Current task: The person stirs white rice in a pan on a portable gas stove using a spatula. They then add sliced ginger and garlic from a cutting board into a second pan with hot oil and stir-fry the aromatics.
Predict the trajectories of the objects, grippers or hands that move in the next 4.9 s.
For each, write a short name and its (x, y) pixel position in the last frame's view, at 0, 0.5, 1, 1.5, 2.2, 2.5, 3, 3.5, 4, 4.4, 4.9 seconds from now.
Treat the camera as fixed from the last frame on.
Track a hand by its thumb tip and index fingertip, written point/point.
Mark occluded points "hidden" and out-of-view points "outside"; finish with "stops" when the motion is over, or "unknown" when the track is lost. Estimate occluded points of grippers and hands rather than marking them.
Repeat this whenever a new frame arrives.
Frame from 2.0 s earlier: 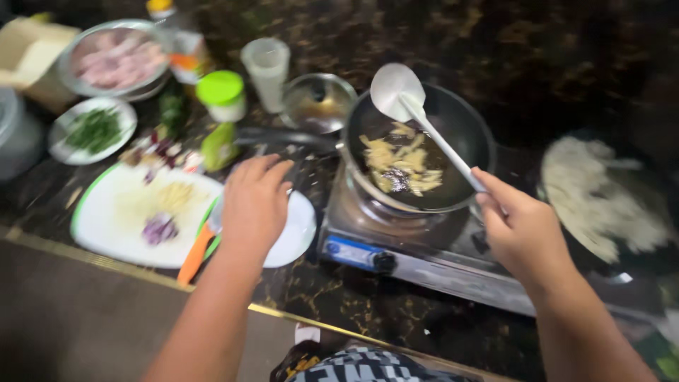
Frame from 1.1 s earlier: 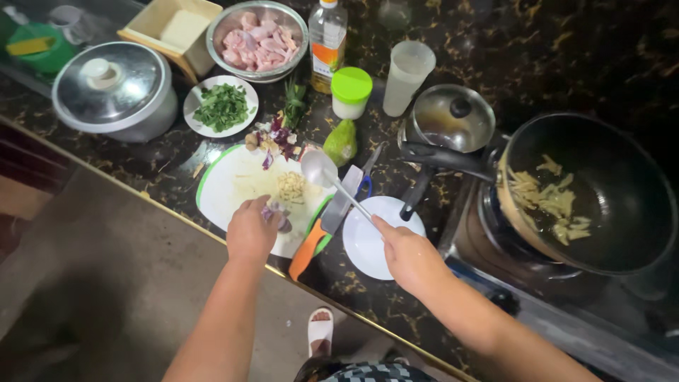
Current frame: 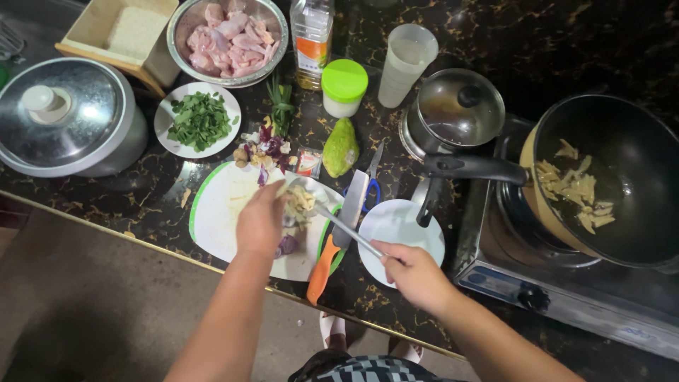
long-handled metal ladle: (323, 211) (375, 223) (658, 216) outside (638, 149) (417, 185) (365, 204) (335, 223) (333, 187) (318, 191) (320, 202)
pile of chopped garlic: (300, 199) (341, 210) (655, 188) outside hidden hidden hidden hidden hidden hidden hidden
small pinch of chopped garlic: hidden hidden hidden hidden hidden hidden (307, 215) (307, 198) (307, 180) (300, 187) (295, 190)
left hand: (286, 198)/(281, 183) (308, 158)/(310, 136) (570, 190)/(577, 161) (616, 221)/(619, 193) (505, 208)/(504, 186) (327, 210)/(323, 197) (306, 229)/(299, 226) (310, 227)/(306, 227) (284, 209)/(280, 199) (293, 199)/(286, 193) (281, 189)/(280, 172)
right hand: (385, 260)/(371, 245) (490, 289)/(456, 263) outside outside outside (526, 291)/(508, 253) (421, 262)/(407, 238) (402, 281)/(384, 256) (389, 239)/(379, 222) (371, 245)/(358, 222) (387, 251)/(371, 236)

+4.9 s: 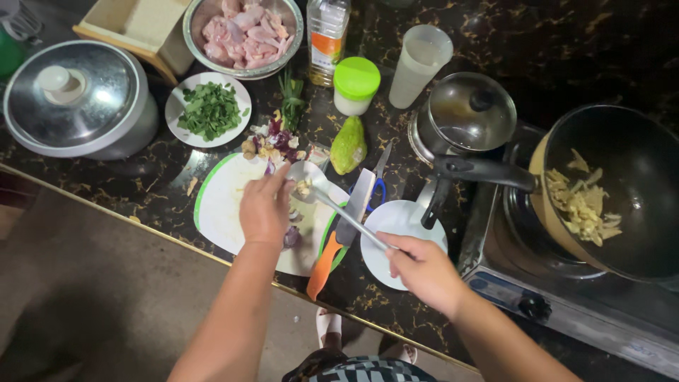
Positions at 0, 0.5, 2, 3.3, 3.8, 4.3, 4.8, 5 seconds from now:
long-handled metal ladle: (327, 201) (447, 199) (658, 211) (651, 198) outside outside (646, 186) (645, 212)
small pinch of chopped garlic: (302, 188) (404, 177) hidden hidden hidden hidden hidden hidden
sliced ginger strips: (580, 203) (580, 203) (588, 207) (589, 210) (602, 208) (595, 198) (583, 199) (606, 206)
left hand: (289, 185)/(289, 169) (368, 172)/(370, 149) (525, 212)/(537, 185) (484, 179)/(491, 149) (477, 176)/(484, 146) (484, 182)/(493, 153) stops
right hand: (391, 254)/(376, 238) (610, 316)/(578, 283) outside outside outside outside outside outside

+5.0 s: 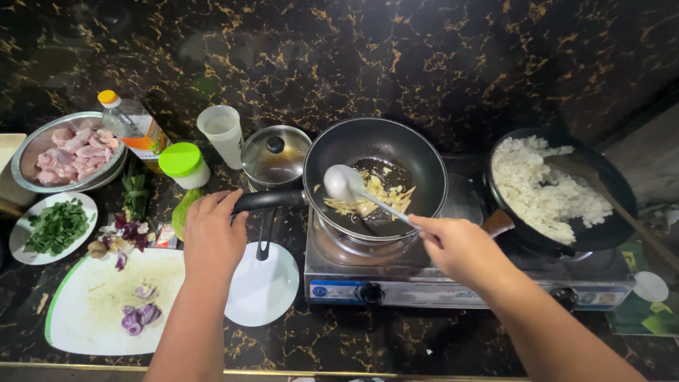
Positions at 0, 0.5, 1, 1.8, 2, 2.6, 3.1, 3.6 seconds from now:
long-handled metal ladle: (363, 193) (399, 179) (406, 170) (406, 190) (407, 167) (385, 181) (400, 163) (393, 186)
sliced ginger strips: (370, 196) (370, 186) (362, 173) (359, 179) (361, 179) (355, 183) (357, 183) (354, 192)
right hand: (425, 235)/(411, 214) (475, 232)/(459, 206) (467, 217)/(457, 197) (476, 228)/(468, 211) (463, 212)/(458, 193) (443, 223)/(437, 208) (444, 207)/(441, 194) (449, 235)/(440, 216)

